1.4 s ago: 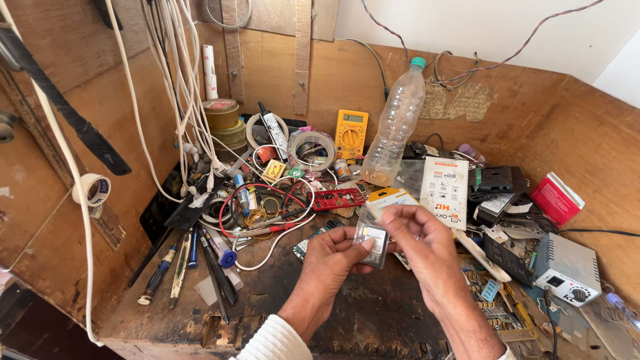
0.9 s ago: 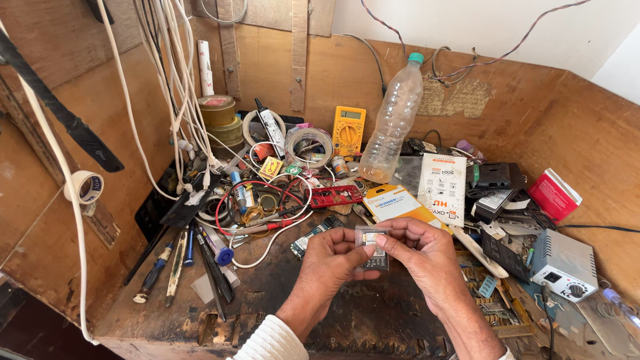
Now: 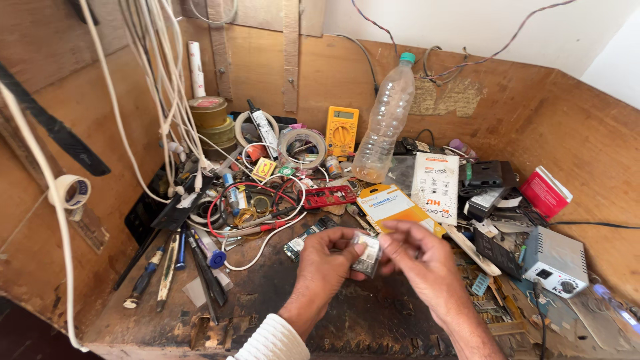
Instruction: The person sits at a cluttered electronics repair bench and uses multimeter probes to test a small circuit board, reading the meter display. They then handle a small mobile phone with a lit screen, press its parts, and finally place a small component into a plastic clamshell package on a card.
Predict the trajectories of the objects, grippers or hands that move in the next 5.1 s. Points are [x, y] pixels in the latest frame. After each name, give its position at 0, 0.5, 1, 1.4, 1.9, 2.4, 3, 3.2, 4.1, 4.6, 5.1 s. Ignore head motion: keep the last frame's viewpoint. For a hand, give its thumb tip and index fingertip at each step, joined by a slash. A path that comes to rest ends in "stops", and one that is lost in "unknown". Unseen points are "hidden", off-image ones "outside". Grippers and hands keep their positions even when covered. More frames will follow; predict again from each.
small grey phone battery: [366, 254] [440, 244] [458, 264] [458, 264] [464, 261] [433, 264] [402, 269] [402, 270] [409, 267] [404, 256] [395, 264]
yellow and white card package: [394, 211] [394, 211] [409, 217] [400, 206] [388, 258] [390, 248] [386, 249] [386, 241] [383, 231] stops
clear plastic clamshell tray: hidden hidden hidden hidden [394, 211] hidden hidden hidden [374, 160] [407, 251] [398, 260]
left hand: [363, 245]/[363, 238] [366, 215]/[359, 212] [395, 232]/[372, 226] [374, 214]/[367, 212] [350, 249]/[346, 240] [381, 219]/[371, 211] [390, 231]/[365, 203] [389, 219]/[369, 200] [354, 165]/[352, 161] [380, 236]/[379, 232] [380, 242]/[379, 237]
right hand: [386, 244]/[380, 235] [452, 242]/[450, 240] [473, 263]/[480, 256] [472, 263]/[479, 254] [478, 263]/[486, 256] [448, 266]/[456, 251] [412, 265]/[419, 250] [411, 263]/[418, 250] [420, 265]/[426, 250] [423, 254]/[415, 245] [438, 254]/[406, 254]

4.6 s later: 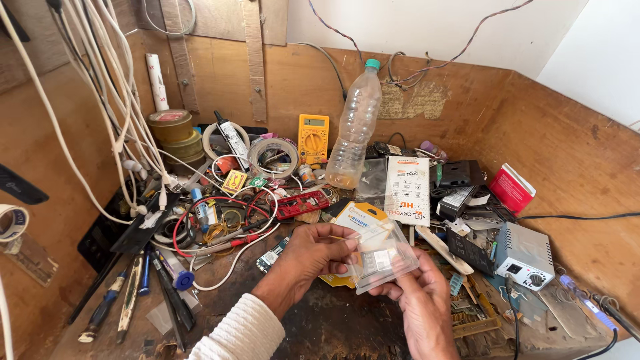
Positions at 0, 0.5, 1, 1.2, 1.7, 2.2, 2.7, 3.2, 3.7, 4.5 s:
small grey phone battery: [380, 261] [372, 270] [410, 263] [420, 263] [425, 254] [409, 248] [397, 251] [411, 213] [388, 217] [382, 225]
yellow and white card package: [354, 238] [354, 238] [359, 242] [362, 242] [364, 233] [366, 237] [355, 245] [355, 250] [356, 256] [356, 261]
clear plastic clamshell tray: [381, 256] [374, 266] [413, 257] [426, 256] [427, 250] [411, 244] [397, 246] [409, 208] [382, 212] [376, 218]
left hand: [354, 243]/[354, 239] [355, 249]/[355, 244] [361, 262]/[334, 223] [364, 267]/[330, 220] [355, 226]/[350, 216] [343, 215]/[376, 218] [330, 216]/[372, 222] [351, 249]/[348, 234] [335, 235]/[348, 231] [333, 237]/[349, 235]
right hand: [398, 258]/[390, 249] [412, 257]/[382, 259] [430, 266]/[421, 260] [441, 265]/[432, 262] [438, 265]/[432, 260] [424, 254]/[416, 252] [411, 254]/[403, 252] [425, 215]/[421, 209] [399, 212]/[397, 204] [390, 219]/[389, 215]

